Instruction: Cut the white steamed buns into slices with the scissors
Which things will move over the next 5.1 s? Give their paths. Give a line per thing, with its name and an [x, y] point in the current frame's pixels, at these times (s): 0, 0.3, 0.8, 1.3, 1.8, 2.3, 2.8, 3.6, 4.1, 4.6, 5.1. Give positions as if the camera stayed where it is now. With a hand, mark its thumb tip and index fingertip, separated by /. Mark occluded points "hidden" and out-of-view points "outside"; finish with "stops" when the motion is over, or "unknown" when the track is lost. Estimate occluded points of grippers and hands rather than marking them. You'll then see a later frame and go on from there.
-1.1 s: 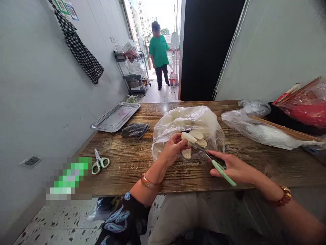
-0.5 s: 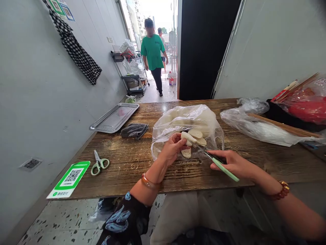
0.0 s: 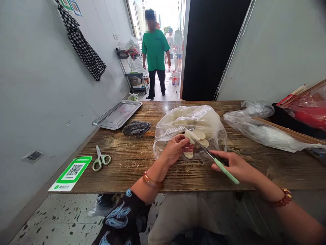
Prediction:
large scissors with mint-green and black handles: [214, 159] [215, 159] [214, 159] [213, 158] [213, 158] [212, 160] [211, 157] [213, 158] [211, 157] [209, 155] [207, 155]
right hand: [210, 165]/[206, 153] [211, 168]/[206, 152] [210, 170]/[203, 152] [209, 165]/[205, 154] [209, 167]/[205, 152] [209, 169]/[203, 151] [206, 165]/[200, 152] [209, 167]/[202, 153] [208, 166]/[200, 151] [204, 160]/[198, 154] [203, 162]/[198, 153]

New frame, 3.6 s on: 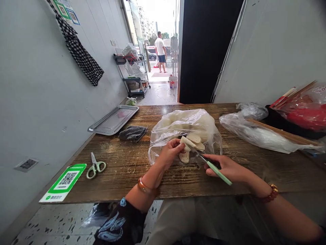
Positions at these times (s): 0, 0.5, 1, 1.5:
right hand: [205, 172]/[198, 158] [203, 171]/[196, 156] [199, 165]/[194, 159] [199, 166]/[194, 157]

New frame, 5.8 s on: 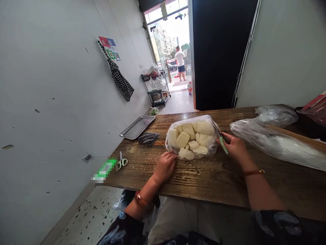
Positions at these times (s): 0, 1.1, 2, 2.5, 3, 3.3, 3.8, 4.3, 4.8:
large scissors with mint-green and black handles: [220, 137] [244, 167] [191, 140] [181, 135] [189, 129] [180, 138] [180, 144] [180, 145] [180, 143]
white steamed bun: [183, 140] [170, 143] [166, 144] [161, 144] [139, 151] stops
translucent plastic bag of buns: [192, 137] [194, 136] [194, 136] [194, 136] [199, 139] stops
left hand: [174, 161]/[179, 157] [173, 146]/[172, 138] [177, 152]/[177, 141] [176, 152]/[178, 142] [167, 139]/[167, 135] [174, 138]/[169, 133] [176, 140]/[172, 133] stops
right hand: [216, 139]/[219, 133] [237, 171]/[242, 161] [195, 146]/[189, 137] [187, 137]/[179, 133] [185, 135]/[188, 128] [177, 142]/[180, 134] [179, 149]/[181, 142] [179, 151]/[182, 144] [177, 148]/[181, 140]

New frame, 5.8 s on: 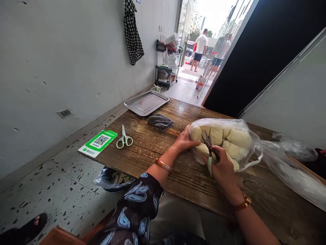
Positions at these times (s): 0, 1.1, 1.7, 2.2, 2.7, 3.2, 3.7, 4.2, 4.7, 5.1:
large scissors with mint-green and black handles: [210, 150] [211, 125] [208, 128] [214, 127] [214, 128] [215, 128] [213, 130] [217, 129] [220, 131] [246, 150]
white steamed bun: [202, 151] [212, 135] [213, 126] [207, 128] [210, 130] [208, 131] [206, 130] [206, 130] [213, 133] [254, 152]
left hand: [200, 144]/[194, 126] [197, 147]/[198, 130] [198, 138]/[196, 128] [200, 141]/[189, 123] [200, 141]/[193, 125] [198, 141]/[194, 126] [200, 139]/[192, 125] [200, 141]/[194, 126] [197, 140]/[191, 122] [194, 130]/[188, 123]
right hand: [207, 156]/[211, 148] [206, 127]/[209, 125] [201, 133]/[210, 126] [203, 131]/[211, 126] [201, 135]/[212, 127] [205, 135]/[212, 128] [198, 136]/[213, 126] [203, 137]/[213, 126] [204, 136]/[212, 129] [231, 153]/[234, 144]

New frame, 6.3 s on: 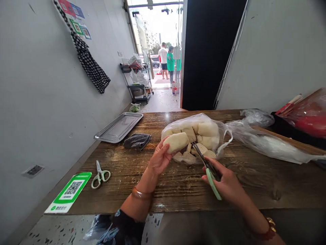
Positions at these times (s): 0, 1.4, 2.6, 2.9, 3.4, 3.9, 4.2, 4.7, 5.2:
large scissors with mint-green and black handles: [207, 167] [206, 170] [203, 165] [204, 164] [203, 164] [201, 161] [201, 160] [207, 161] [209, 164]
white steamed bun: [176, 142] [180, 157] [180, 154] [180, 155] [181, 154] [182, 155] [181, 156] [177, 152] [177, 152]
left hand: [168, 144]/[170, 134] [179, 155]/[185, 148] [184, 154]/[182, 147] [181, 152]/[183, 146] [182, 151]/[184, 148] [183, 153]/[185, 149] [184, 153]/[184, 150] [173, 146]/[179, 144] [175, 149]/[180, 145]
right hand: [203, 176]/[202, 158] [205, 181]/[201, 166] [201, 174]/[195, 158] [203, 171]/[195, 159] [203, 179]/[196, 157] [199, 169]/[194, 158] [201, 167]/[195, 160] [205, 172]/[200, 154] [207, 179]/[200, 154]

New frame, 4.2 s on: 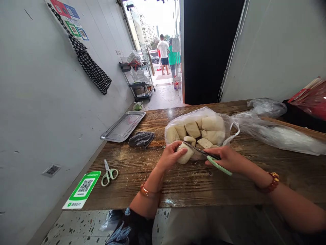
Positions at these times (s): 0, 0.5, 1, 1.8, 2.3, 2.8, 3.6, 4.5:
large scissors with mint-green and black handles: [206, 155] [212, 156] [214, 159] [212, 157] [213, 158] [215, 156] [210, 157] [209, 156]
left hand: [188, 149]/[188, 145] [176, 143]/[182, 140] [179, 145]/[183, 141] [183, 150]/[186, 144] [184, 151]/[186, 146] [182, 149]/[188, 144] [184, 148]/[187, 143] [180, 144]/[186, 142]
right hand: [206, 162]/[200, 155] [210, 167]/[204, 149] [213, 174]/[205, 149] [212, 175]/[203, 151] [212, 173]/[204, 152] [212, 166]/[206, 152] [210, 171]/[200, 149] [207, 167]/[201, 151]

